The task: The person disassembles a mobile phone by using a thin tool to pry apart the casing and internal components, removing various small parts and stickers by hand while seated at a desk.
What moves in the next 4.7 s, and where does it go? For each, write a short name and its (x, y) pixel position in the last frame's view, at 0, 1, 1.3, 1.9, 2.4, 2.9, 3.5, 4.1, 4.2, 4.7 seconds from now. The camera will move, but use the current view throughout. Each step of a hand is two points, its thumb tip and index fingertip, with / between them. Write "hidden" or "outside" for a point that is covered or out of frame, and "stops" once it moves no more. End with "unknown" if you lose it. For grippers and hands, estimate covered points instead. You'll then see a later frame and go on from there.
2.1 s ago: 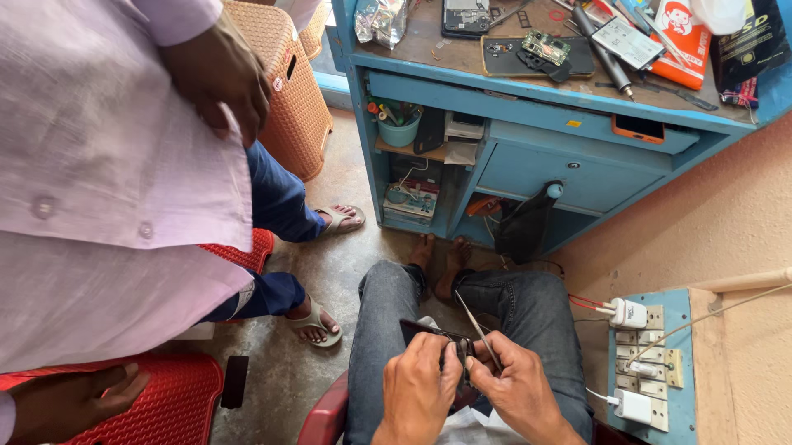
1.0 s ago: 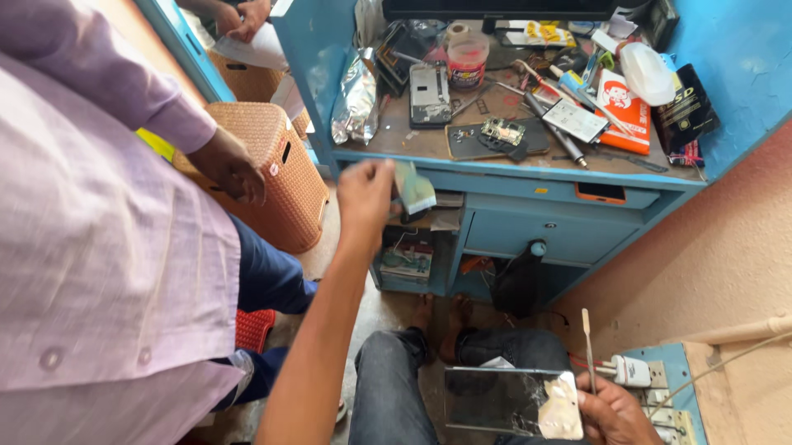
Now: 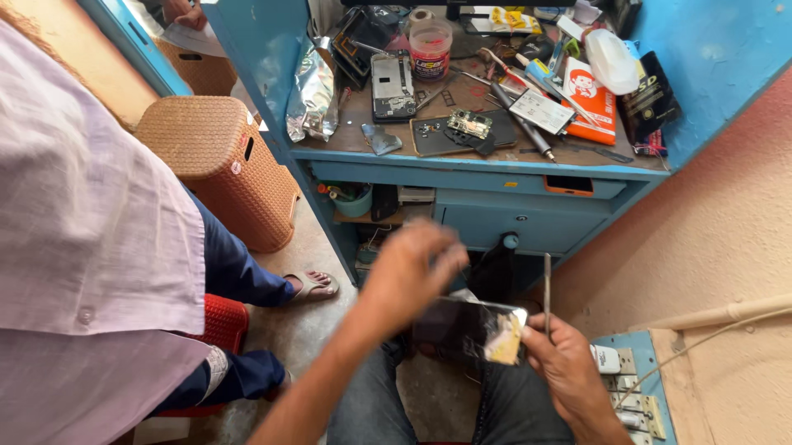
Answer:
black phone with cracked screen: (470, 331) (430, 355) (424, 376) (423, 404) (427, 408) (429, 409) (419, 395) (413, 364) (417, 362) (422, 374)
thin metal pry tool: (547, 303) (492, 335) (484, 341) (465, 355) (458, 363) (461, 363) (462, 355) (476, 332) (477, 332) (460, 343)
left hand: (462, 255)/(452, 243) (456, 379)/(450, 364) (452, 384)/(448, 371) (424, 387)/(424, 383) (414, 392)/(420, 388) (414, 391)/(420, 384) (386, 373)/(394, 368) (425, 373)/(400, 347) (420, 366)/(408, 348) (415, 375)/(414, 361)
right hand: (524, 329)/(518, 328) (475, 365)/(471, 366) (467, 373)/(466, 374) (449, 388)/(451, 388) (444, 394)/(446, 396) (447, 394)/(449, 399) (449, 383)/(453, 391) (453, 359)/(457, 361) (453, 362)/(458, 362) (439, 374)/(436, 371)

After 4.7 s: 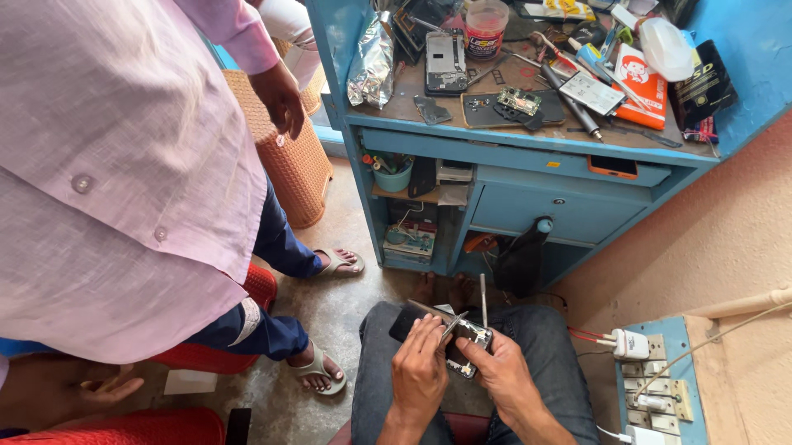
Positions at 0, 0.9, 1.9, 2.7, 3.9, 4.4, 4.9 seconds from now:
black phone with cracked screen: (445, 337) (443, 331) (435, 330) (441, 311) (448, 287) stops
thin metal pry tool: (484, 313) (484, 310) (478, 310) (492, 300) (504, 276) (497, 278) (498, 274)
left hand: (440, 336)/(440, 324) (438, 310)/(439, 296) (411, 301)/(409, 291) (452, 316)/(432, 277) (421, 288)/(428, 268) (426, 266)/(423, 263) (430, 256)/(429, 257)
right hand: (462, 339)/(458, 338) (456, 334)/(458, 335) (450, 337)/(449, 330) (468, 322)/(465, 317) (471, 304)/(467, 295) (465, 301)/(463, 296) (464, 295)/(462, 290)

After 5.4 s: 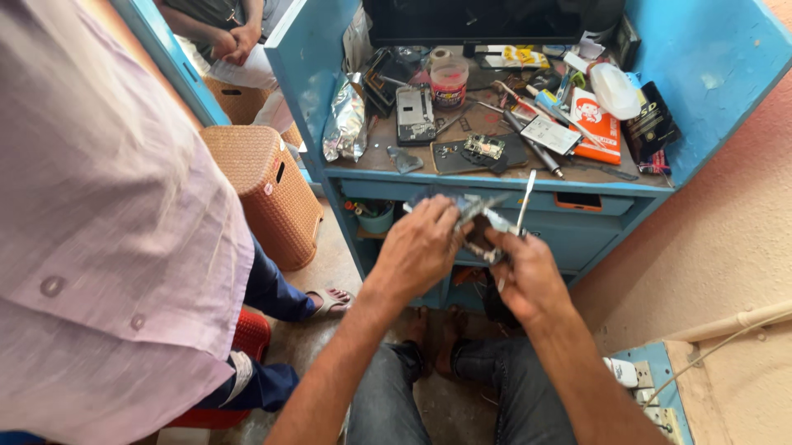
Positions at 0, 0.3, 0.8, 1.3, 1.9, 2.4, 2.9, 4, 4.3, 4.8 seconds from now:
black phone with cracked screen: (464, 222) (470, 153) (497, 147) (495, 150) (481, 160) (459, 221) (434, 248) (443, 278) (445, 275) (431, 281)
thin metal pry tool: (522, 216) (532, 141) (564, 138) (559, 138) (544, 143) (516, 223) (544, 236) (433, 284) (432, 264) (427, 186)
left hand: (467, 230)/(455, 217) (424, 135)/(424, 128) (417, 169)/(405, 130) (419, 178)/(406, 119) (388, 115)/(394, 93) (409, 225)/(455, 199) (391, 234)/(449, 220) (399, 262)/(453, 273) (405, 252)/(455, 264) (394, 257)/(455, 265)
right hand: (496, 235)/(489, 227) (500, 165)/(502, 162) (536, 160)/(539, 158) (530, 161)/(535, 161) (514, 179)/(514, 173) (489, 249)/(486, 244) (513, 257)/(507, 263) (453, 284)/(447, 256) (455, 267)/(452, 247) (452, 183)/(451, 173)

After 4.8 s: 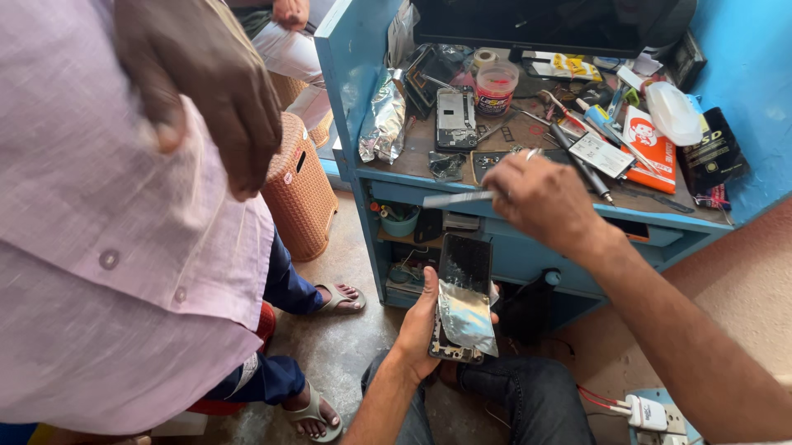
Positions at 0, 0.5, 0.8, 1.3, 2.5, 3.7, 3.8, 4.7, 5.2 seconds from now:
black phone with cracked screen: (462, 298) (443, 294) (439, 291) (443, 315) (444, 326) (444, 310) (444, 305) (443, 306) (452, 319)
thin metal pry tool: (468, 197) (450, 131) (466, 196) (443, 300) (475, 327) (491, 145) (479, 140) (599, 156) (599, 156)
left hand: (425, 267)/(488, 283) (406, 266)/(466, 278) (402, 266)/(460, 270) (397, 286)/(467, 306) (434, 334)/(445, 305) (440, 304)/(442, 284) (440, 301)/(440, 278) (437, 297)/(441, 281) (446, 306)/(450, 290)
right hand: (495, 196)/(496, 185) (461, 141)/(455, 138) (455, 216)/(451, 203) (452, 314)/(450, 264) (459, 333)/(460, 324) (476, 166)/(469, 164) (466, 159)/(466, 156) (524, 224)/(532, 179) (462, 320)/(453, 296)

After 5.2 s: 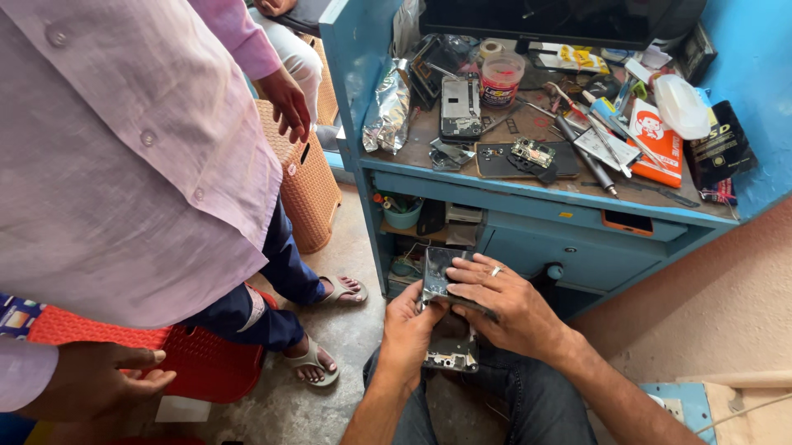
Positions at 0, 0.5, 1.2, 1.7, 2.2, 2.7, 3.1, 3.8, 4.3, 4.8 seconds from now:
black phone with cracked screen: (450, 309) (460, 319) (460, 317) (470, 319) (472, 318) (459, 331) (465, 336) (467, 333) (431, 312) (420, 312)
left hand: (444, 296)/(448, 280) (456, 309)/(458, 286) (458, 308)/(458, 286) (467, 308)/(466, 281) (468, 310)/(466, 282) (457, 314)/(459, 293) (461, 324)/(461, 296) (457, 329)/(458, 293) (421, 313)/(424, 276) (414, 313)/(411, 279)
right hand: (461, 311)/(451, 286) (466, 305)/(460, 286) (461, 315)/(457, 297) (468, 291)/(465, 283) (472, 290)/(468, 282) (458, 323)/(453, 309) (459, 311)/(457, 300) (468, 304)/(465, 294) (523, 304)/(518, 259) (608, 164)/(626, 152)

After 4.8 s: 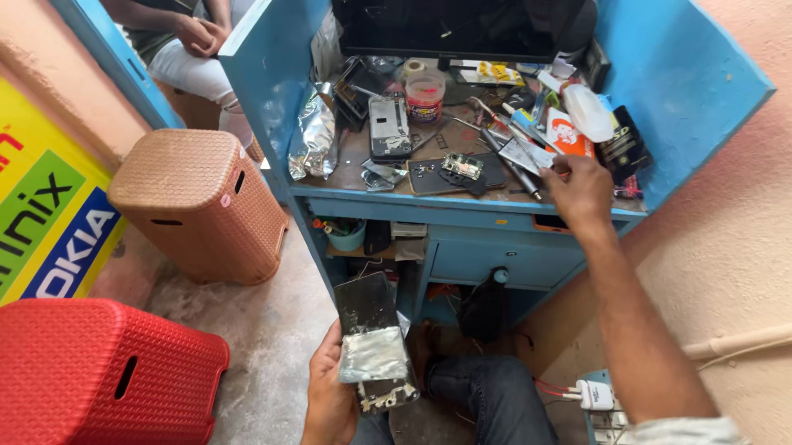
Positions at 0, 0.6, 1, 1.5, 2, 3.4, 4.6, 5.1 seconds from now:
black phone with cracked screen: (375, 342) (382, 326) (384, 317) (380, 310) (373, 308) (387, 341) (379, 345) (379, 348)
thin metal pry tool: (526, 153) (552, 129) (569, 130) (449, 335) (438, 341) (431, 347) (422, 349) (421, 351)
left hand: (368, 345)/(364, 309) (369, 325)/(351, 285) (374, 319)/(360, 278) (371, 311)/(354, 274) (374, 323)/(341, 279) (389, 356)/(356, 310) (386, 357)/(353, 315) (384, 355)/(366, 320)
right hand: (542, 173)/(557, 161) (566, 156)/(560, 161) (577, 158)/(568, 151) (497, 372)/(486, 365) (468, 376)/(462, 356) (444, 358)/(436, 359) (433, 358)/(429, 353) (431, 358)/(421, 366)

